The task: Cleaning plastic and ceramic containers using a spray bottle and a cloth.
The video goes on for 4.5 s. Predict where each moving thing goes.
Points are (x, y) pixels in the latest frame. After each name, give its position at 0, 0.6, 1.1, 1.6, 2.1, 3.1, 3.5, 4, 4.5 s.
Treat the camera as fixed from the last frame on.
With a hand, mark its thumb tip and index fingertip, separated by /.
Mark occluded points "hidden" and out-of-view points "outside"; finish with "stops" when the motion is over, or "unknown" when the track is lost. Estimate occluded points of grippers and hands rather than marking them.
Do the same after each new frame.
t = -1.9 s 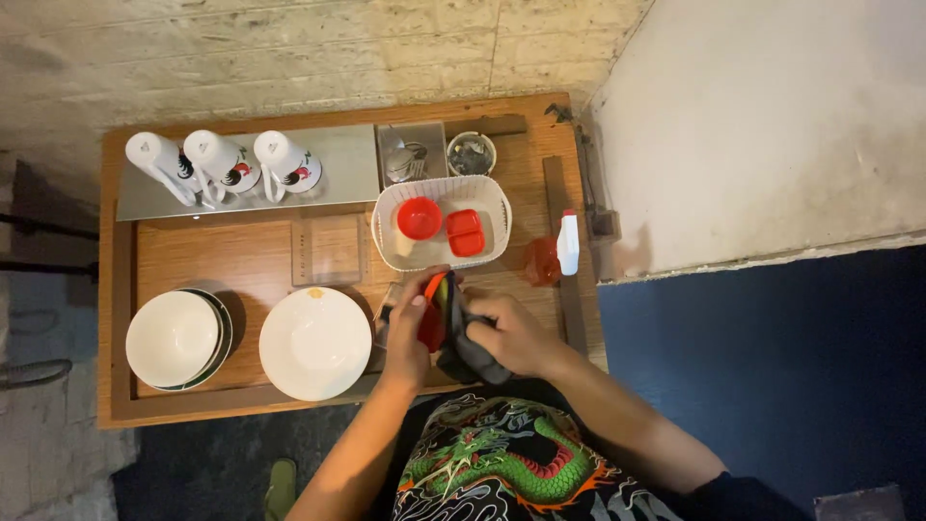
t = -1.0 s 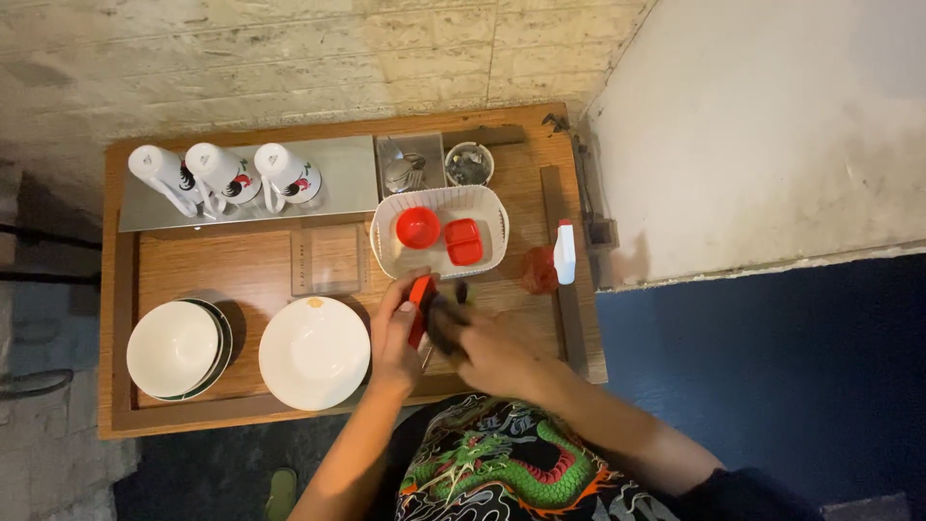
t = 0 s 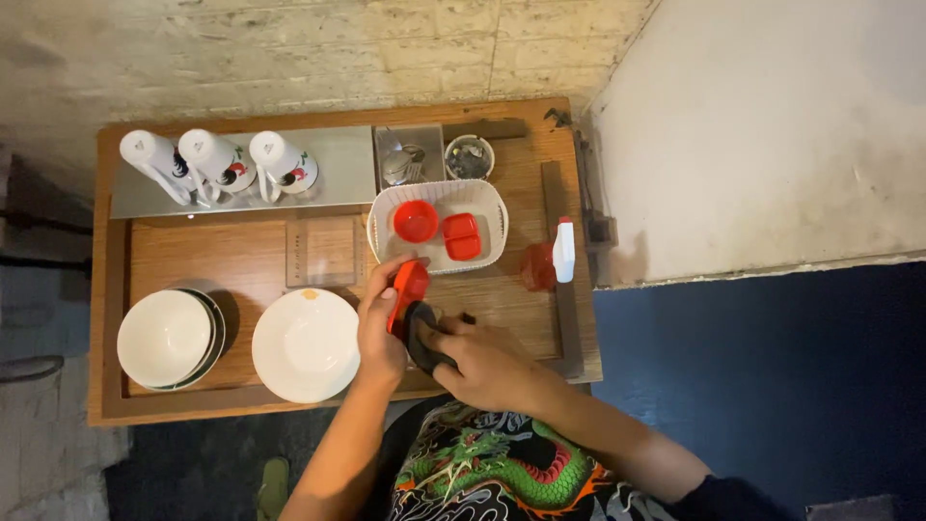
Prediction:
red two-compartment sauce dish: (408, 294) (419, 298) (420, 315) (420, 316) (416, 321) (406, 323) (364, 316) (305, 327) (307, 335)
grey and yellow cloth: (424, 337) (433, 350) (461, 326) (445, 326) (464, 307) stops
red spray bottle with white trigger: (550, 259) (550, 259) (550, 259) (550, 259) (550, 259) (546, 276) (400, 343) (295, 381) (276, 406)
left hand: (389, 294)/(410, 258) (399, 297)/(421, 266) (400, 303)/(423, 273) (408, 307)/(432, 279) (392, 302)/(418, 290) (416, 332)/(397, 293) (378, 335)/(346, 294) (323, 350)/(283, 312) (319, 361)/(284, 320)
right hand: (440, 369)/(426, 342) (448, 382)/(417, 349) (477, 341)/(451, 304) (459, 355)/(447, 334) (465, 337)/(458, 303) (545, 257)/(562, 234) (414, 352)/(405, 325) (333, 381)/(328, 357) (316, 404)/(315, 387)

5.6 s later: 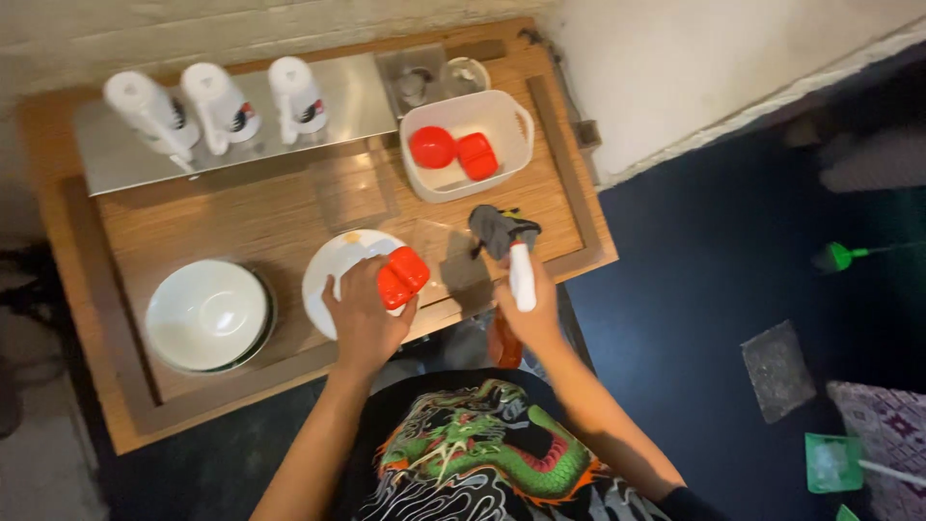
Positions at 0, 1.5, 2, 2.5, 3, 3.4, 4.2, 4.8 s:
red two-compartment sauce dish: (402, 276) (419, 270) (402, 295) (381, 307) (361, 294) (367, 298) (380, 309) (354, 305)
grey and yellow cloth: (501, 230) (498, 238) (411, 257) (403, 300) (403, 319) (395, 335) (384, 277) (384, 304)
red spray bottle with white trigger: (515, 301) (574, 155) stops
left hand: (414, 298)/(383, 260) (439, 291)/(394, 258) (427, 312)/(375, 278) (406, 325)/(370, 282) (385, 317)/(328, 295) (332, 276)/(368, 256) (326, 282)/(384, 263) (315, 279)/(357, 262)
right hand: (500, 287)/(505, 263) (501, 268)/(497, 218) (437, 284)/(406, 239) (432, 329)/(395, 291) (439, 336)/(387, 305) (413, 347)/(375, 290) (386, 312)/(371, 281) (387, 330)/(383, 301)

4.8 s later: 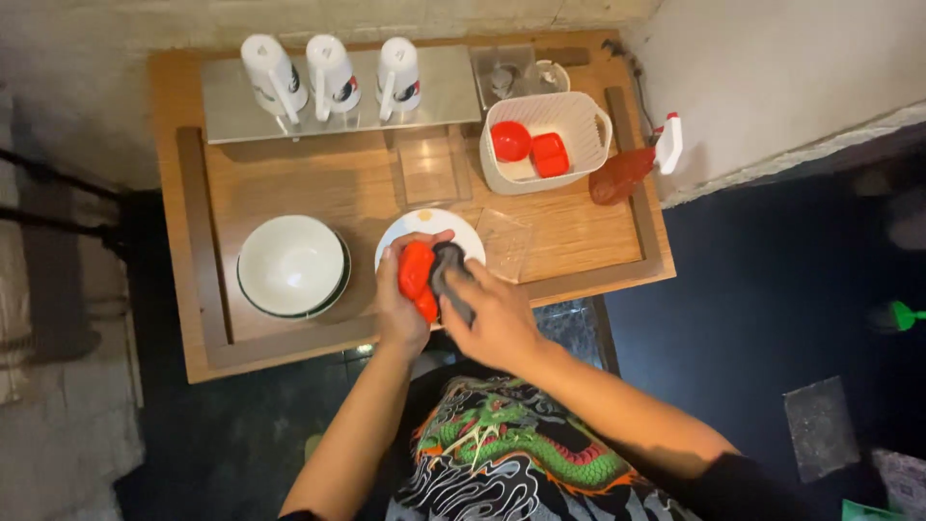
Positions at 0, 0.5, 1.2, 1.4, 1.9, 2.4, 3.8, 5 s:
red two-compartment sauce dish: (417, 279) (418, 282) (417, 285) (424, 291) (439, 311) (423, 283) (445, 267) (436, 282)
grey and yellow cloth: (451, 278) (455, 279) (450, 282) (464, 274) (455, 259) (414, 314) (562, 257) (714, 228)
left hand: (386, 250)/(425, 240) (386, 255)/(423, 242) (387, 257)/(420, 243) (387, 263)/(428, 248) (390, 274)/(447, 253) (360, 275)/(434, 257) (464, 267)/(433, 245) (666, 263)/(652, 243)
right hand: (445, 306)/(444, 279) (444, 311)/(438, 280) (447, 309)/(440, 273) (457, 308)/(443, 270) (445, 291)/(435, 257) (421, 341)/(407, 302) (568, 274)/(571, 251) (767, 227)/(762, 201)

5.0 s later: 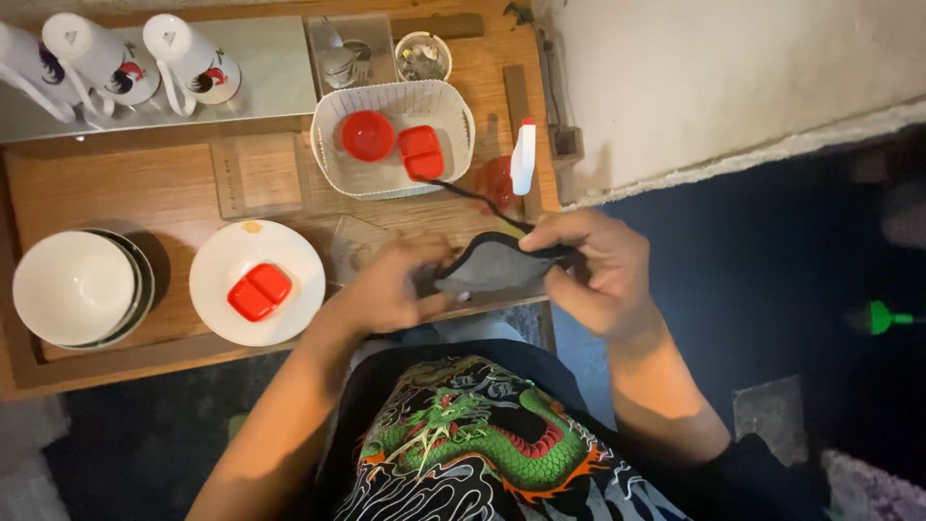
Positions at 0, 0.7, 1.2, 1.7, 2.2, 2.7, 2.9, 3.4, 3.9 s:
grey and yellow cloth: (498, 266) (406, 225) (416, 255) (418, 269) (420, 269) (428, 272) (432, 269) (431, 246) (423, 245)
left hand: (454, 302)/(442, 275) (307, 279)/(284, 262) (341, 313)/(339, 299) (365, 327)/(363, 313) (352, 315)/(351, 303) (364, 319)/(361, 308) (359, 310)/(359, 299) (355, 222)/(353, 205) (369, 264)/(335, 242)
right hand: (548, 273)/(529, 243) (490, 189)/(486, 162) (521, 288)/(509, 272) (488, 317)/(491, 294) (525, 297)/(522, 295) (488, 314)/(490, 307) (506, 313)/(519, 310) (503, 252)/(515, 235) (484, 261)/(508, 239)

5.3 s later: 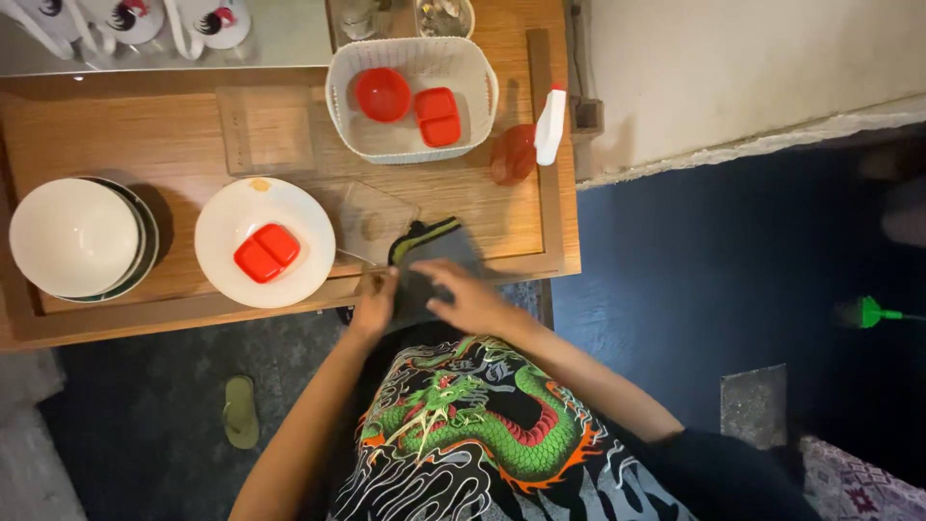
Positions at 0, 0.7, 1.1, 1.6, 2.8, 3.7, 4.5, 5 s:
grey and yellow cloth: (431, 266) (436, 260) (469, 203) (449, 241) (435, 240) (436, 236) (441, 248) (355, 207)
left hand: (396, 269)/(387, 262) (402, 280)/(389, 259) (412, 250)/(392, 220) (433, 260)/(430, 232) (434, 266)/(432, 241) (420, 250)/(412, 225) (413, 263)/(418, 229) (348, 240)/(344, 208)
right hand: (430, 304)/(414, 266) (462, 261)/(458, 243) (473, 252)/(477, 231) (469, 246)/(464, 220) (461, 272)/(445, 227) (446, 231)/(457, 214) (463, 226)/(462, 229) (357, 200)/(364, 184)

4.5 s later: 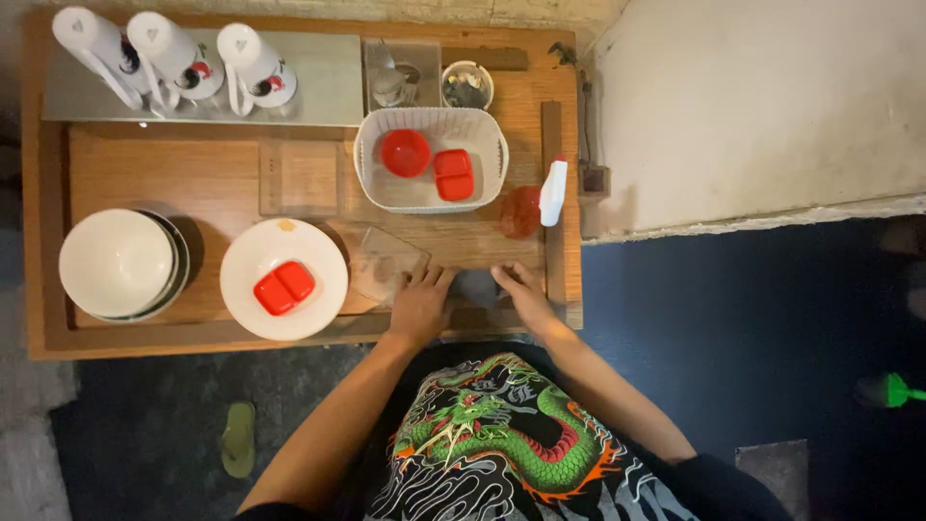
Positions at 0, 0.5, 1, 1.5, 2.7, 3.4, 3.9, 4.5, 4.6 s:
grey and yellow cloth: (475, 288) (403, 250) (346, 253) (325, 256) (425, 251) (438, 275) (472, 257) (483, 260) (483, 270)
left hand: (449, 301)/(455, 270) (397, 280)/(393, 251) (332, 253)/(359, 240) (302, 248)/(335, 256) (439, 262)/(435, 247) (425, 272)/(427, 256) (469, 267)/(461, 264) (435, 290)/(425, 225) (436, 286)/(426, 225)
right hand: (495, 268)/(493, 270) (406, 244)/(411, 229) (360, 257)/(370, 239) (355, 252)/(352, 250) (465, 249)/(466, 235) (453, 261)/(452, 265) (492, 256)/(471, 245) (487, 246)/(480, 253) (487, 255)/(480, 254)

